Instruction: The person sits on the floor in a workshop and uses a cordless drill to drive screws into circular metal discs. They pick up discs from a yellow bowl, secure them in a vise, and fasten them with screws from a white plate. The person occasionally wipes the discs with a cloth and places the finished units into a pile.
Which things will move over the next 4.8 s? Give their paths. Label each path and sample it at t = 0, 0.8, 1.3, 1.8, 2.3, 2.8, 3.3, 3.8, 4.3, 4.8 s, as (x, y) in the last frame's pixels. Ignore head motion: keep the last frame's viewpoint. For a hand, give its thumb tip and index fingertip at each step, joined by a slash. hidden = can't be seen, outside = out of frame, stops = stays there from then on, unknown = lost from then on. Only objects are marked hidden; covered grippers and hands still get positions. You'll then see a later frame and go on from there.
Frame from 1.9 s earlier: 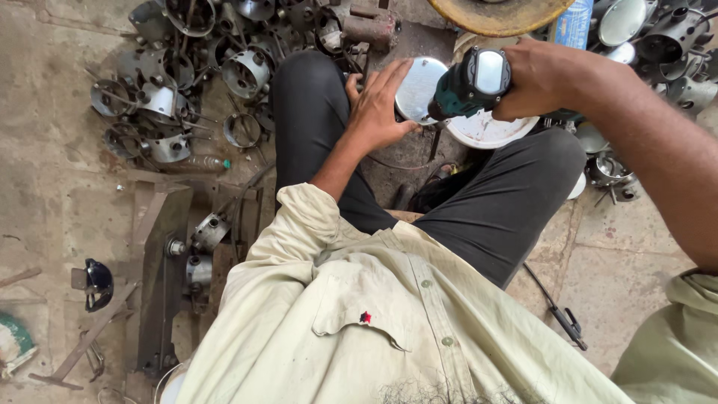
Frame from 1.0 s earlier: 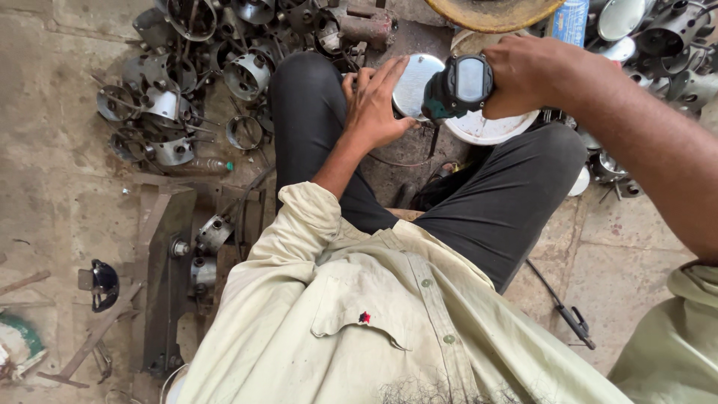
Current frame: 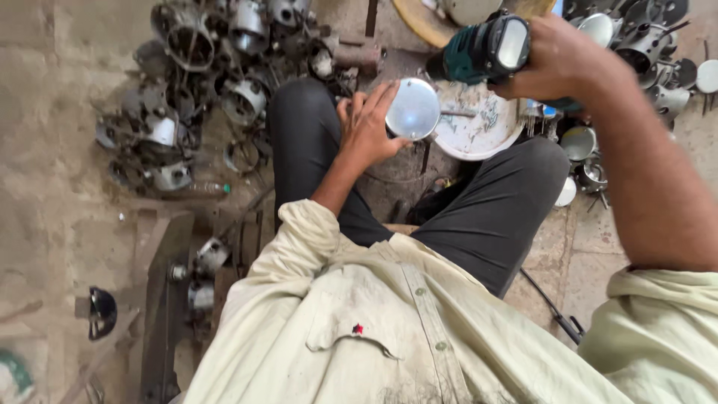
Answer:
teal cordless drill: (485, 52) (474, 86) (475, 84) (431, 61) (436, 56) (429, 55) (429, 55) (437, 37) (525, 176) (520, 234)
left hand: (409, 150)/(394, 86) (418, 149)/(406, 85) (418, 148)/(407, 84) (417, 146)/(401, 83) (416, 145)/(400, 85) (414, 142)/(399, 83) (413, 142)/(397, 82) (413, 143)/(398, 83) (417, 146)/(389, 79) (404, 148)/(397, 121)
right hand: (500, 93)/(488, 59) (470, 118)/(470, 91) (471, 119)/(472, 88) (461, 81)/(477, 67) (469, 81)/(472, 65) (464, 75)/(461, 50) (467, 74)/(469, 48) (468, 67)/(473, 48) (504, 206)/(516, 171) (504, 254)/(517, 239)

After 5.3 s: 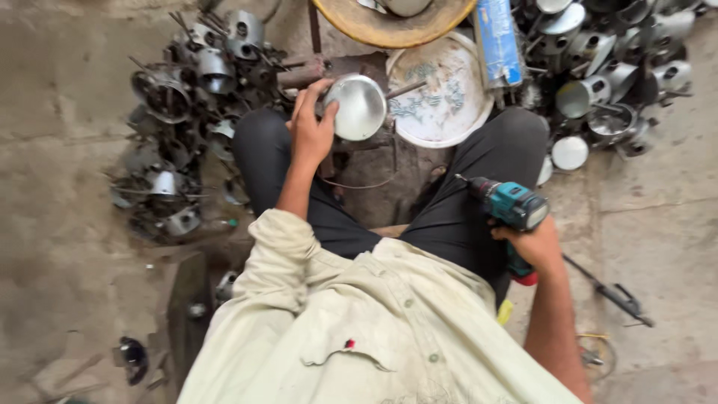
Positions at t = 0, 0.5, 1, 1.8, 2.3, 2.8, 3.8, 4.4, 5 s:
teal cordless drill: (513, 206) (525, 208) (519, 206) (423, 141) (414, 103) (386, 78) (383, 70) (488, 230) (483, 248)
metal housing with shiny disc top: (356, 108) (367, 99) (358, 104) (360, 87) (362, 84) (360, 83) (357, 78) (350, 94) outside
left hand: (337, 99)/(329, 78) (363, 66)/(351, 52) (339, 51)/(327, 58) (367, 122)/(369, 108) (366, 120)/(363, 101) (370, 120)/(349, 87) (368, 116)/(342, 82) (365, 129)/(351, 46) outside
right hand: (496, 229)/(498, 208) (510, 236)/(506, 216) (508, 240)/(502, 221) (421, 169)/(426, 151) (427, 135)/(427, 118) (419, 101)/(418, 85) (422, 89)/(422, 70) (502, 251)/(498, 204) (499, 266)/(496, 218)

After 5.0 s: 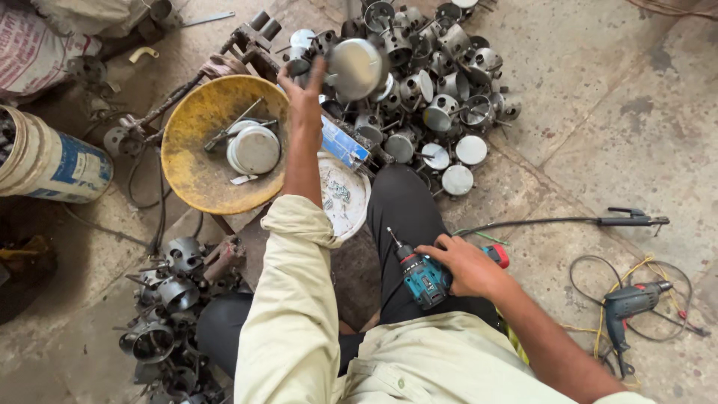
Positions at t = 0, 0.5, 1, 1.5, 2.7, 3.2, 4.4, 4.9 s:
perforated metal housing with rods: hidden hidden hidden hidden (160, 403) (221, 293) (259, 276) (259, 276)
yellow-green striped cloth: (517, 342) (517, 342) (517, 342) (517, 342) (517, 342) (517, 342) (517, 342) (466, 247)
left hand: (321, 62)/(288, 61) (172, 344)/(154, 356) outside (271, 373)/(262, 366) (162, 393)/outside (206, 292)/(210, 281) (289, 266)/(269, 216) (257, 164)/(262, 138)
right hand: (451, 283)/(417, 249) (459, 292)/(418, 247) (463, 253)/(431, 200) (394, 287)/(375, 255) (368, 306)/(348, 281) (442, 253)/(427, 228) (499, 203)/(489, 210) (501, 212)/(478, 235)

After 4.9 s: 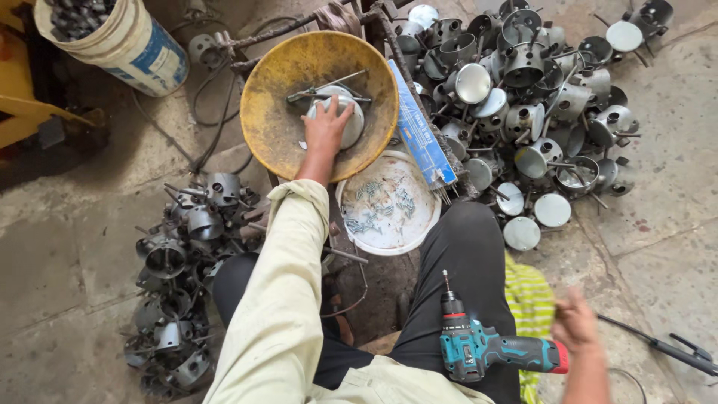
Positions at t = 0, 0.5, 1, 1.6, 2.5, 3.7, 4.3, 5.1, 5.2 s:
teal cordless drill: (473, 349) (473, 349) (473, 349) (473, 349) (473, 349) (473, 349) (473, 349) (495, 298) (473, 292)
dull round metal disc: (342, 120) (341, 111) (507, 190) (509, 207) (513, 232) (338, 215) (326, 227) (319, 221) (319, 221)
yellow-green striped cloth: (528, 309) (594, 297) (524, 231) (516, 251) (543, 240) (554, 314) stops
left hand: (340, 120)/(357, 96) (360, 122)/(321, 65) (510, 153)/(544, 165) (495, 161)/(531, 169) (507, 203)/(510, 209) (352, 247)/(324, 194) (376, 239)/(362, 204) (400, 226)/(399, 218) (385, 235)/(386, 229)
right hand: (572, 281)/(532, 290) (591, 259)/(558, 254) (510, 215)/(517, 192) (520, 256)/(515, 243) (552, 277)/(544, 269) (482, 263)/(474, 245) (514, 355)/(509, 282) (468, 331)/(455, 300) (447, 325)/(442, 287)

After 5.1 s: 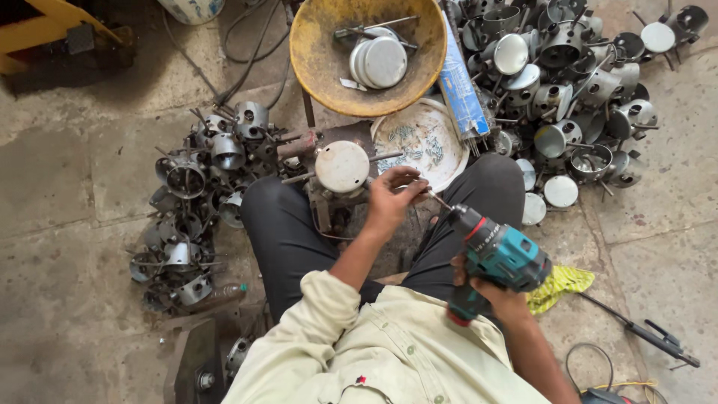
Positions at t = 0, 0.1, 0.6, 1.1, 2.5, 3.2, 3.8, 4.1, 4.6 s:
teal cordless drill: (500, 257) (479, 250) (454, 260) (446, 261) (410, 231) (376, 225) (362, 218) (365, 205) (345, 133)
perforated metal housing with rods: (342, 180) (342, 180) (342, 180) (342, 180) (348, 192) (350, 193) (352, 192) (352, 189) (355, 185)
dull round metal disc: (342, 166) (342, 166) (342, 166) (342, 166) (352, 188) (357, 189) (358, 186) (358, 184) (358, 175)
left hand: (418, 184)/(418, 177) (405, 186)/(406, 181) (383, 194)/(393, 195) (381, 203)/(399, 204) (358, 221)/(333, 170) (363, 222)/(337, 180) (365, 220)/(339, 182) (364, 217)/(339, 177) (362, 202)/(328, 149)
right hand: (469, 286)/(461, 257) (450, 278)/(451, 244) (431, 289)/(425, 248) (423, 287)/(420, 249) (406, 253)/(416, 245) (384, 242)/(386, 221) (381, 238)/(378, 214) (380, 234)/(386, 211) (384, 152)/(385, 131)

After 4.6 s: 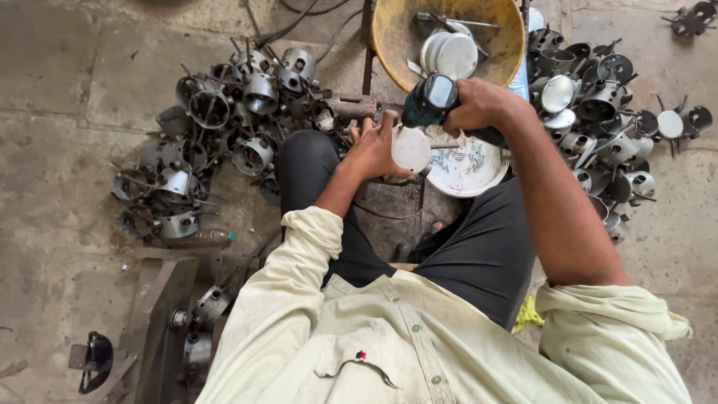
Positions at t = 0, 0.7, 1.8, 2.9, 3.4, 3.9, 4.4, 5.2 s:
teal cordless drill: (432, 101) (425, 90) (573, 224) (533, 226) (471, 242) (463, 239) (462, 237) (454, 248)
dull round metal disc: (408, 149) (410, 146) (404, 139) (397, 138) stops
left hand: (409, 176)/(393, 114) (411, 176)/(394, 113) (437, 160)/(433, 145) (441, 178)/(432, 168) (397, 166)/(400, 157) (402, 168)/(404, 160) (401, 168)/(401, 161) (412, 171)/(418, 165)
right hand: (456, 131)/(459, 112) (456, 121)/(454, 117) (552, 242)/(545, 217) (505, 247)/(514, 227) (445, 272)/(439, 241) (441, 272)/(434, 231) (445, 268)/(430, 232) (446, 258)/(447, 241)

